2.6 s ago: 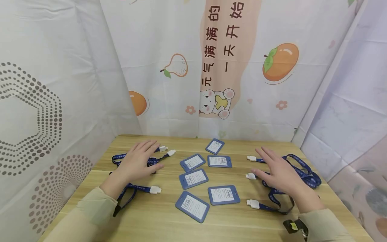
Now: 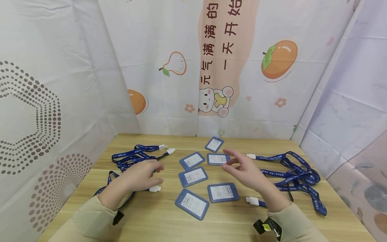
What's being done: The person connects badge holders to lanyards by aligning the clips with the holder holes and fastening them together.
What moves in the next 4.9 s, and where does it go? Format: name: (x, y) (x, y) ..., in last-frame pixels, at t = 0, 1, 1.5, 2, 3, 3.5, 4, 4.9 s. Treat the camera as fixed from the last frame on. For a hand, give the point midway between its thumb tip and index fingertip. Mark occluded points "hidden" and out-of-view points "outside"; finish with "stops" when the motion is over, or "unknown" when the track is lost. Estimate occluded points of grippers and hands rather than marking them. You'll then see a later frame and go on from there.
left hand: (166, 177) (163, 185) (162, 187) (161, 190) (159, 191) (159, 193) (163, 194) (164, 196)
right hand: (226, 159) (210, 171) (204, 177) (199, 182) (195, 184) (197, 184) (202, 185) (204, 181)

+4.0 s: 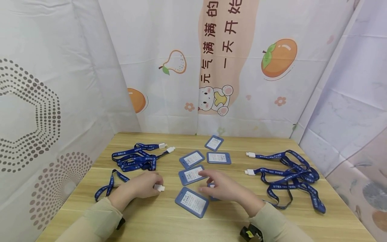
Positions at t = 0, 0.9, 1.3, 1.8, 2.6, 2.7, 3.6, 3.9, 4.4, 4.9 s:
blue badge holder: (192, 202) (192, 202) (192, 202) (192, 202) (191, 202) (191, 202) (191, 202) (189, 200) (189, 198) (188, 195)
right hand: (202, 183) (204, 179) (202, 182) (198, 192) (195, 208) (196, 209) (196, 210) (195, 209) (195, 205) (195, 202)

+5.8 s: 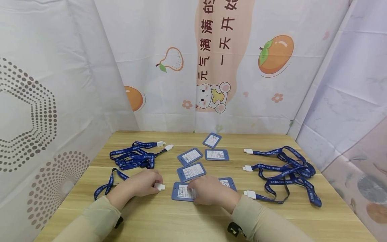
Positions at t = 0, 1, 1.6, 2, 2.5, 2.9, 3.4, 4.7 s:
left hand: (163, 191) (165, 190) (165, 191) (166, 192) (167, 192) (167, 192) (168, 191) (172, 192)

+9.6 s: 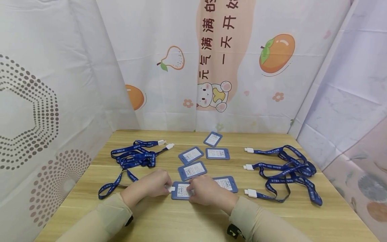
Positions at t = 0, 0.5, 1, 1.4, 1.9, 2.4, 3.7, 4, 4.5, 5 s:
blue lanyard with white clip: (124, 170) (124, 170) (124, 171) (154, 189) stops
left hand: (173, 193) (173, 193) (177, 188) (179, 177) (179, 166) (177, 156) (174, 142) (175, 141) (177, 140) (178, 140)
right hand: (191, 197) (191, 197) (192, 194) (193, 184) (196, 172) (201, 162) (203, 149) (203, 148) stops

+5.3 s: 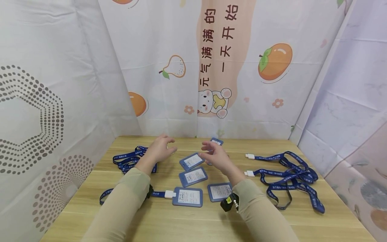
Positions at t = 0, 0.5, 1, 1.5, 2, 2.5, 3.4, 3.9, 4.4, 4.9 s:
left hand: (179, 146) (179, 146) (177, 149) (175, 154) (173, 158) (173, 161) (173, 166) (172, 171) (174, 169) (173, 172)
right hand: (203, 149) (203, 149) (201, 152) (200, 153) (200, 154) (201, 155) (201, 159) (199, 166) stops

